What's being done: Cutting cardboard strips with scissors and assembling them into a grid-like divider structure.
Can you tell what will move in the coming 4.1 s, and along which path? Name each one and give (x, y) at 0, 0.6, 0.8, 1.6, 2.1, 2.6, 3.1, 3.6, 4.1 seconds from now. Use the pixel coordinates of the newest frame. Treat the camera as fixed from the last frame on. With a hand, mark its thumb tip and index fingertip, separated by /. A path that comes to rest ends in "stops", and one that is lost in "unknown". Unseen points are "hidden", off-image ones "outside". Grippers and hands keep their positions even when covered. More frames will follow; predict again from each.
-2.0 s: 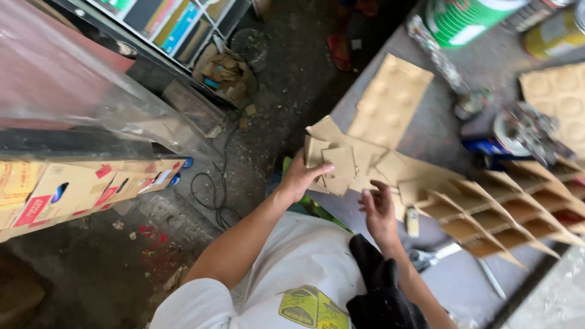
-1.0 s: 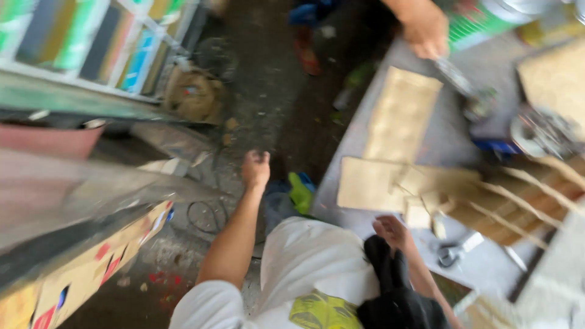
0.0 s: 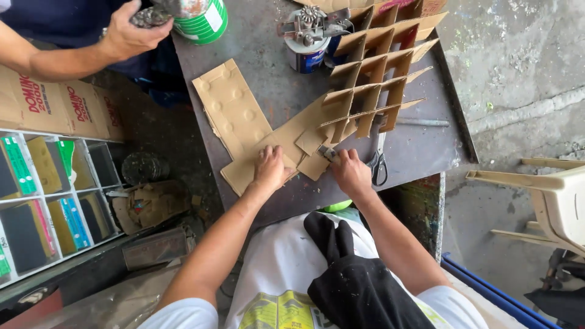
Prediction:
small bunch of cardboard squares: (312, 152) (316, 152) (307, 142) (322, 153) (309, 165) (296, 155) (301, 163) (303, 164) (315, 180)
knife with pale handle: (329, 154) (338, 168) (347, 172) (353, 172) (353, 174) (352, 173) (352, 171) (353, 172) (356, 175)
left hand: (291, 170)/(280, 152) (317, 143)/(306, 131) (317, 135)/(297, 122) (335, 149)/(322, 119) (317, 153)/(300, 130) (296, 144)/(286, 135) (297, 166)/(287, 143) (299, 171)/(293, 149) (312, 190)/(320, 158)
right hand: (332, 166)/(340, 154) (336, 183)/(348, 176) (342, 187)/(355, 183) (345, 185)/(357, 183) (344, 184)/(356, 183) (343, 184)/(355, 183) (343, 182)/(355, 181) (346, 184)/(359, 187) (346, 185)/(359, 187)

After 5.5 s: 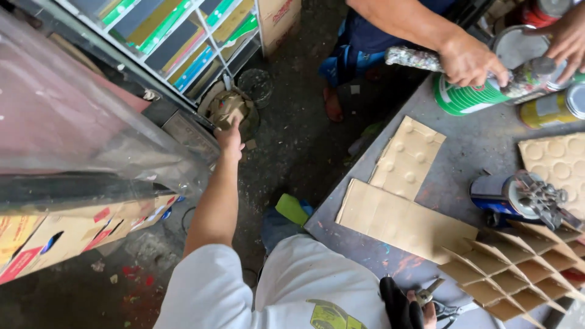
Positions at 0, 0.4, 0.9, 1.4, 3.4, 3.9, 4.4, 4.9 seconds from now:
knife with pale handle: hidden (436, 288) (437, 279) (437, 279) hidden (453, 299) (446, 259) (439, 240)
black-handled scissors: (450, 313) (450, 313) (450, 313) (465, 318) hidden (463, 325) stops
long plain cardboard sheet: (407, 222) (407, 222) (406, 223) (389, 201) (390, 212) (387, 211) (386, 219) (387, 222)
left hand: (239, 116)/(221, 128) (382, 190)/(381, 172) (413, 238)/(421, 203) (402, 194)/(404, 178) (403, 210)/(412, 194) (398, 215)/(395, 205) (408, 230)/(412, 222) (407, 237)/(406, 233)

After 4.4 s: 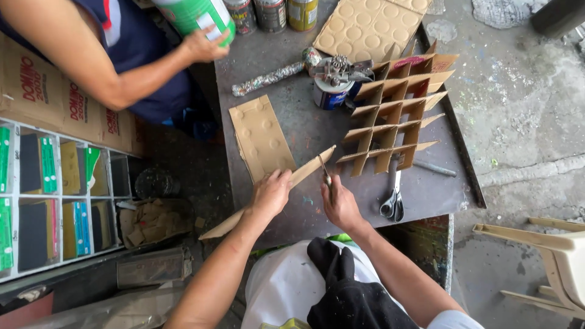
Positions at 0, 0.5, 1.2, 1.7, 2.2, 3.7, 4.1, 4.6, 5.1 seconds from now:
knife with pale handle: (326, 175) (316, 167) (322, 178) (378, 203) (358, 167) (317, 177) (337, 181) (353, 171) (312, 173)
long plain cardboard sheet: (270, 193) (270, 195) (277, 197) (251, 148) (282, 198) (256, 143) (275, 205) (283, 178) (282, 177)
left hand: (291, 183)/(290, 175) (293, 189)/(292, 187) (318, 169)/(316, 161) (227, 91)/(231, 95) (295, 170)/(289, 164) (266, 118)/(264, 123) (281, 146)/(269, 138) (281, 175)/(279, 165) (292, 174)/(288, 174)
right hand: (324, 186)/(327, 186) (314, 178)/(319, 176) (316, 186)/(326, 187) (373, 216)/(381, 216) (343, 175)/(344, 182) (313, 189)/(320, 184) (325, 181)/(326, 194) (344, 179)/(346, 184) (308, 181)/(316, 181)

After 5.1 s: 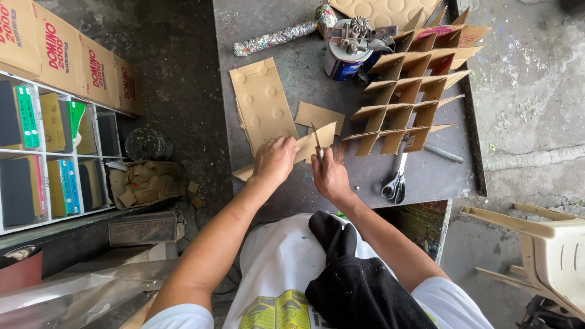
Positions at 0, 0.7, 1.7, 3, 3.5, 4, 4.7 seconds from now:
knife with pale handle: (318, 148) (318, 157) (368, 137) (315, 159) (323, 152) (360, 151) (311, 155)
long plain cardboard sheet: (286, 151) (289, 157) (300, 147) (300, 148) (276, 76) (312, 147) (303, 149)
left hand: (297, 148)/(292, 147) (313, 147)/(310, 137) (284, 146)/(280, 144) (309, 144)/(304, 134) (260, 37)/(258, 40) (297, 146)/(289, 135) (294, 157)/(292, 156)
right hand: (313, 157)/(321, 157) (314, 168)/(322, 163) (351, 143)/(350, 151) (312, 164)/(321, 164) (322, 163)/(326, 162) (341, 153)/(342, 161) (306, 161)/(314, 161)

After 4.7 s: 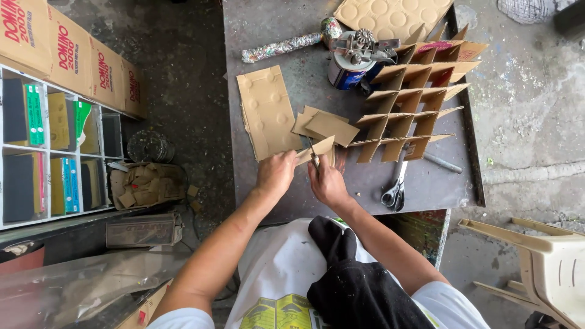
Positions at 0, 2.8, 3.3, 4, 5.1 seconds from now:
knife with pale handle: (314, 157) (339, 174) stops
black-handled scissors: (398, 190) (400, 218) (337, 174) (320, 170) (323, 179)
long plain cardboard sheet: (306, 153) (290, 129) (325, 135) (308, 152) hidden
left hand: (297, 160)/(295, 159) (287, 136)/(286, 124) (306, 142)/(300, 123) (293, 159)/(287, 142) (286, 171)/(267, 138)
right hand: (309, 164)/(316, 165) (395, 230)/(398, 216) (328, 203)/(335, 187) (311, 191)/(321, 187) (318, 198)/(332, 202)

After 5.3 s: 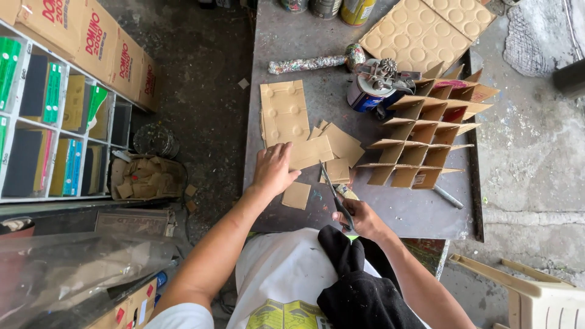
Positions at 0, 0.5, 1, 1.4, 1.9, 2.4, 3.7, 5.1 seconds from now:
black-handled scissors: (335, 198) (324, 195) (321, 193) (340, 208) (360, 216) (342, 189) (347, 207) (365, 217)
small cardboard rectangle: (307, 153) (324, 161) (317, 167) hidden hidden hidden hidden hidden
left hand: (299, 174)/(291, 143) (307, 181)/(303, 151) (302, 189)/(299, 160) (314, 169)/(309, 145) (325, 150)/(329, 124) (323, 175)/(319, 142) (315, 149)/(314, 128) (325, 140)/(325, 118)
right hand: (329, 217)/(341, 220) (315, 210)/(324, 208) (308, 204)/(320, 209) (329, 221)/(339, 225) (344, 227)/(351, 235) (326, 200)/(333, 201) (337, 216)/(342, 223) (362, 223)/(359, 222)

